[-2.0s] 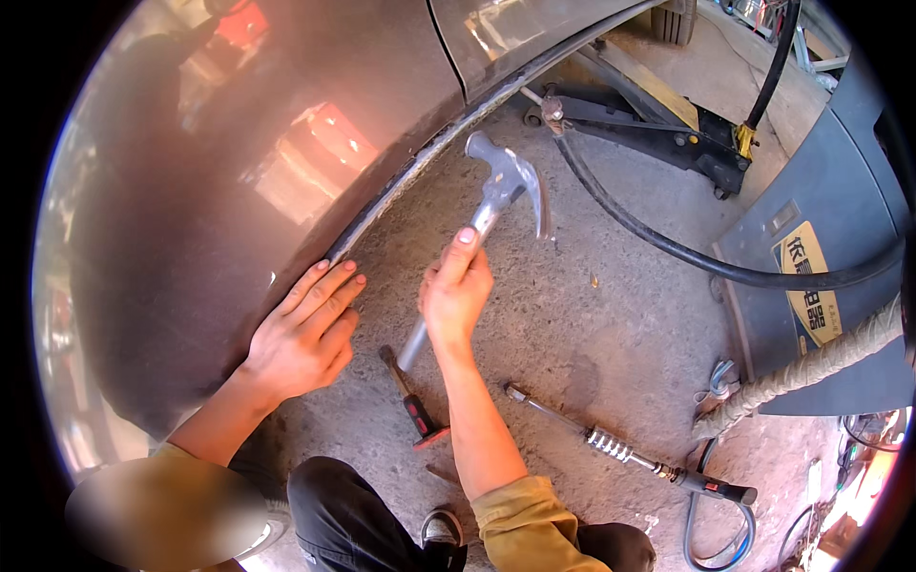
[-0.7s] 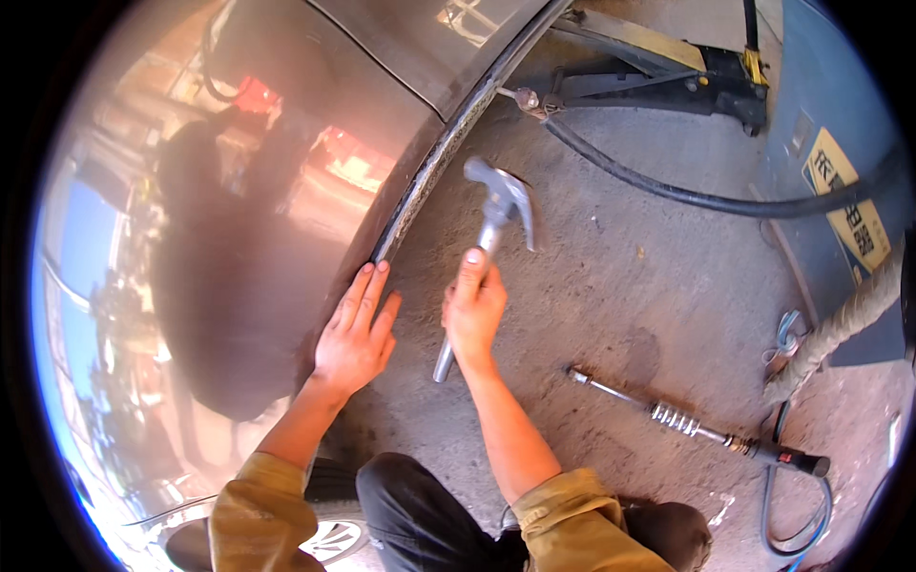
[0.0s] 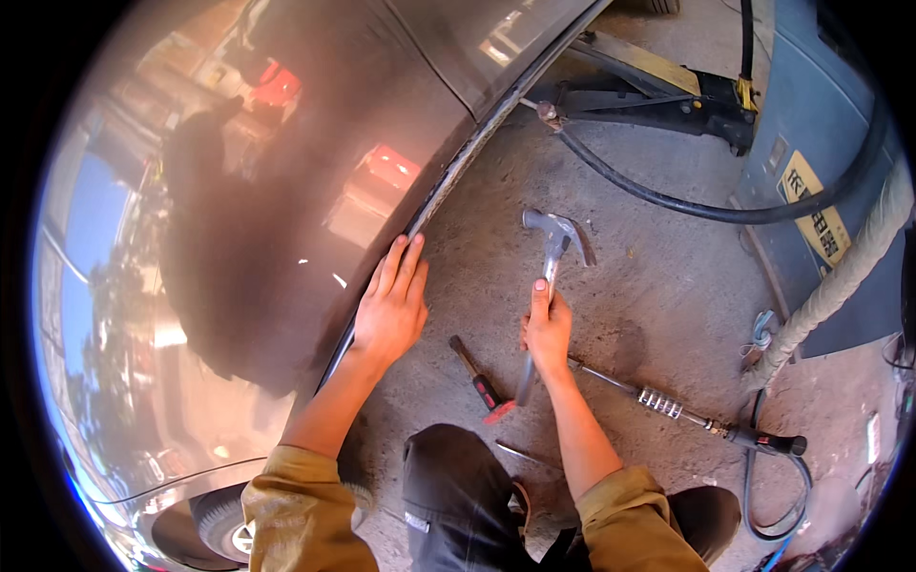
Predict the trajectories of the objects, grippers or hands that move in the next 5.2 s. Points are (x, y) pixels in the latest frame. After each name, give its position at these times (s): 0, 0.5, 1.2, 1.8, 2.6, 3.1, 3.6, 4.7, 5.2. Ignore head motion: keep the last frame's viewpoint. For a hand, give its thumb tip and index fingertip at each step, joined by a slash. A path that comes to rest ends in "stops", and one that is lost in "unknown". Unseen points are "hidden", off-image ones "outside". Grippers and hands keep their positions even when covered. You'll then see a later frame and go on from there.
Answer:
steel claw hammer: (551, 269) (566, 286) (478, 271) (507, 338) (500, 269) (508, 255) (486, 243) (503, 205) (472, 209)
left hand: (415, 295)/(420, 261) (374, 392)/(372, 379) (387, 364)/(389, 351) (386, 362)/(389, 349) (374, 348)/(391, 328) (403, 269)/(417, 232) (403, 279)/(411, 251) (431, 288)/(428, 274) (437, 280)/(430, 278)
right hand: (540, 284)/(534, 308) (539, 277)/(544, 305) (473, 280)/(475, 294) (460, 309)/(457, 315) (484, 272)/(475, 288) (502, 256)/(492, 265) (463, 238)/(470, 253) (488, 225)/(505, 198) (462, 217)/(485, 190)

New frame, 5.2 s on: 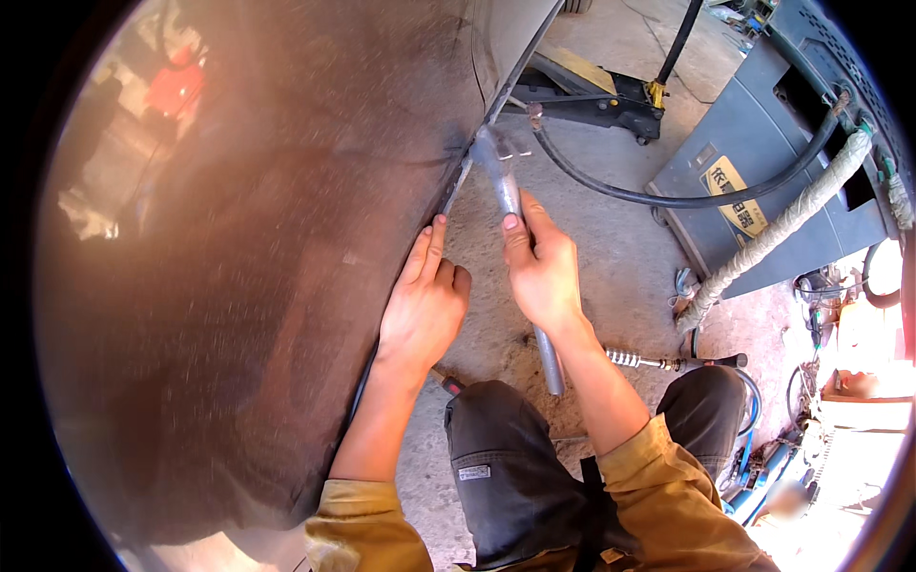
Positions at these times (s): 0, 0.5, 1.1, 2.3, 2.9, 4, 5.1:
steel claw hammer: (512, 207) (506, 213) (506, 216) (503, 248) (631, 294) (607, 260) hidden
left hand: (454, 284)/(446, 283) (462, 283)/(450, 284) (462, 276)/(449, 281) (467, 286)/(465, 280) (486, 232)/(478, 197) (508, 186)/(489, 147) (472, 213)/(451, 166)
right hand: (510, 216)/(519, 188) (506, 214)/(514, 188) (507, 220)/(510, 199) (507, 255)/(506, 234) (633, 300)/(616, 285) (605, 260)/(600, 265) (612, 169)/(604, 166)

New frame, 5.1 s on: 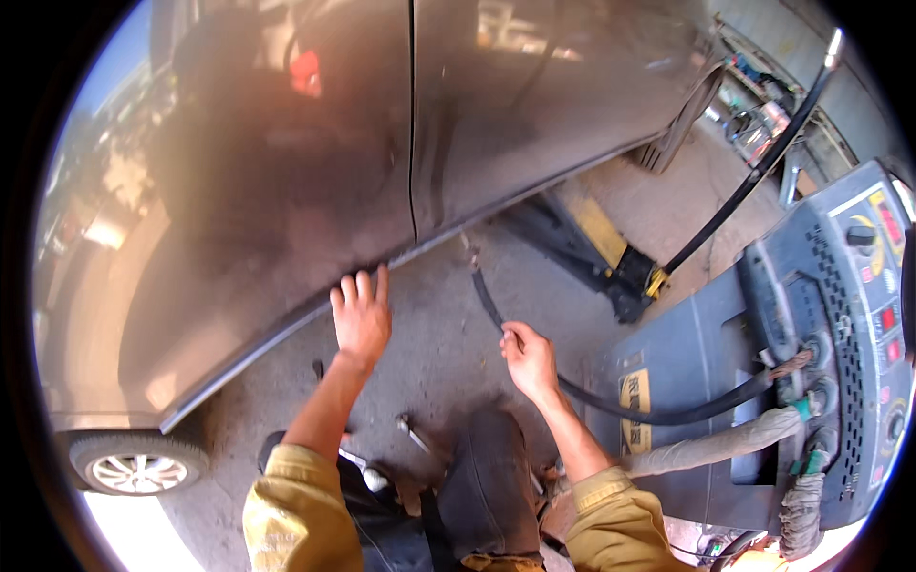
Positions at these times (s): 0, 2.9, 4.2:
brown front car door: (551, 86) (715, 208) (700, 146)
left hand: (379, 305)/(378, 264) (677, 355)/(675, 314) (658, 350)/(656, 295)

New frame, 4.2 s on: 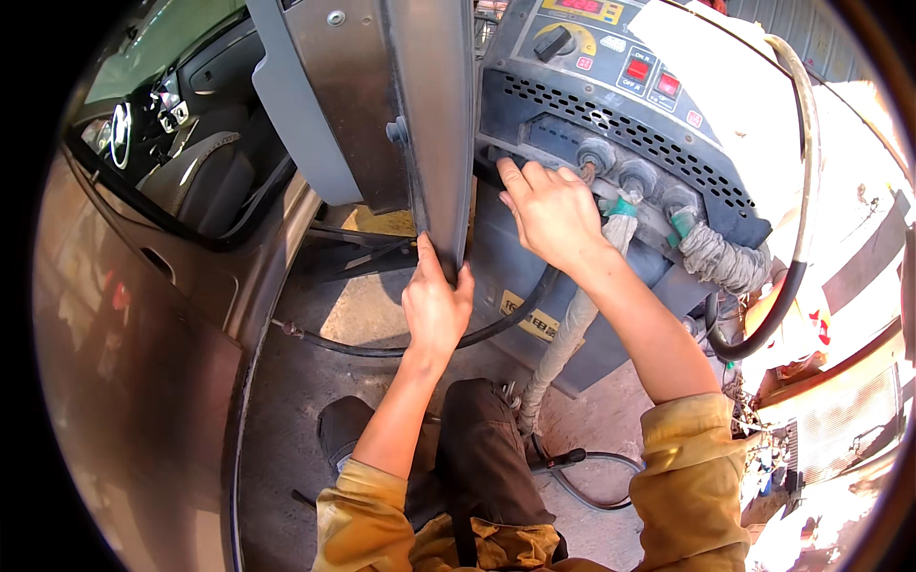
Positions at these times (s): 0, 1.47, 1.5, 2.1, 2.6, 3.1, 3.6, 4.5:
brown front car door: (386, 100) (398, 89) (394, 91) (396, 139) (419, 229) stops
left hand: (461, 267)/(421, 234) (421, 249)/(373, 215) (421, 247)/(373, 214) (402, 310)/(384, 280) (340, 543)/(333, 541) outside outside/(375, 568) (310, 499)/(309, 489)
right hand: (510, 197)/(508, 166) (530, 206)/(521, 172) (531, 205)/(522, 172) (531, 197)/(524, 167) (442, 401)/(442, 400) (456, 488)/(447, 468) (492, 493)/(485, 485) (421, 486)/(446, 445)

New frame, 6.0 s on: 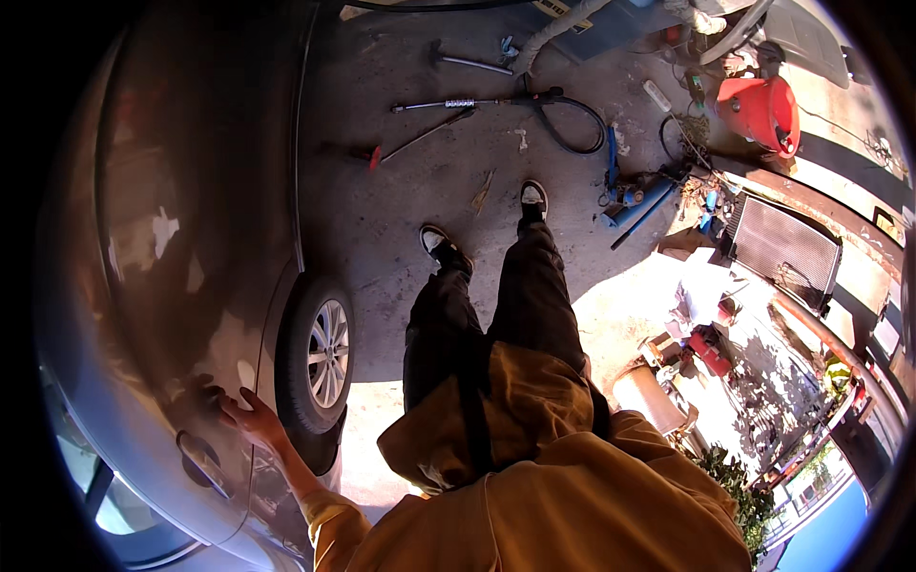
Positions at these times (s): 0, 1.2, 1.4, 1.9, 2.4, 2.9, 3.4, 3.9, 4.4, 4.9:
brown rear car door: (193, 272) (569, 539) (577, 558) (417, 77) outside outside outside outside (417, 165) (169, 219)
flat metal blade: hidden hidden hidden hidden (165, 224) (177, 218) (192, 211) (409, 372) (435, 421) (441, 469)
left hand: (238, 391)/(223, 388) (607, 466)/(598, 437) (646, 495)/(624, 447) (322, 233)/(342, 227) (169, 222)/(157, 230) (167, 220)/(161, 223) (177, 201)/(172, 205) (387, 372)/(385, 375) (413, 418)/(412, 415) (416, 470)/(416, 469)
right hand: (566, 352)/(566, 358) (697, 240)/(691, 237) (730, 268)/(725, 264) (731, 347)/(738, 327) (714, 277)/(728, 269) (710, 289)/(725, 274) (686, 355)/(686, 350) (876, 314)/(871, 284) (645, 560)/(632, 544) (459, 509)/(460, 501)

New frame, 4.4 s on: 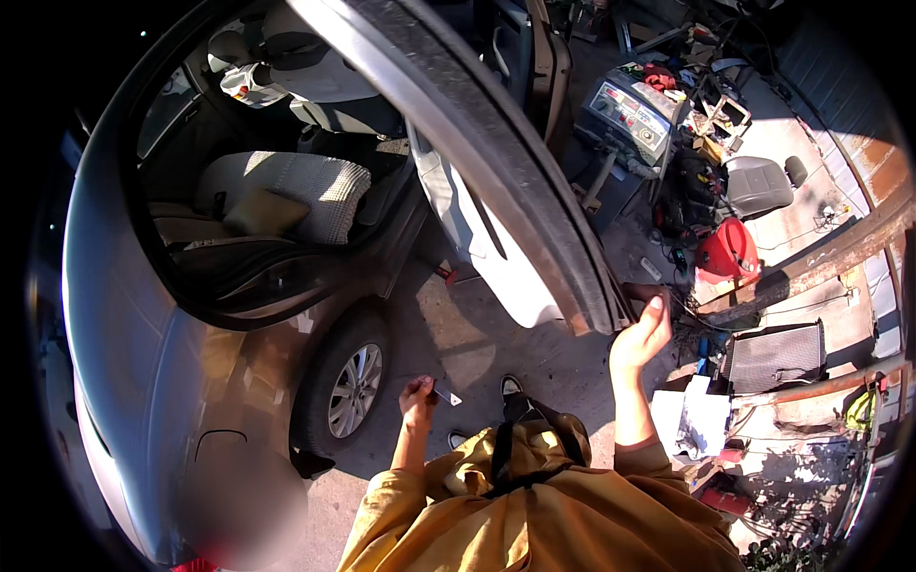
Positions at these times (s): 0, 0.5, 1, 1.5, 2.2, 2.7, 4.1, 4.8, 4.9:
brown rear car door: (494, 200) (322, 197) stops
flat metal blade: (445, 393) (439, 415) (531, 251) (504, 189) (474, 180) (457, 161) stops
left hand: (428, 379)/(427, 378) (416, 403)/(416, 402) (517, 237)/(512, 233) (492, 185)/(495, 185) (450, 194)/(450, 181) (455, 188)/(454, 181) stops
right hand: (657, 297)/(634, 289) (464, 375)/(467, 376) (545, 235)/(534, 256) (512, 184)/(510, 192) (477, 181)/(477, 184) (461, 161)/(458, 160) stops

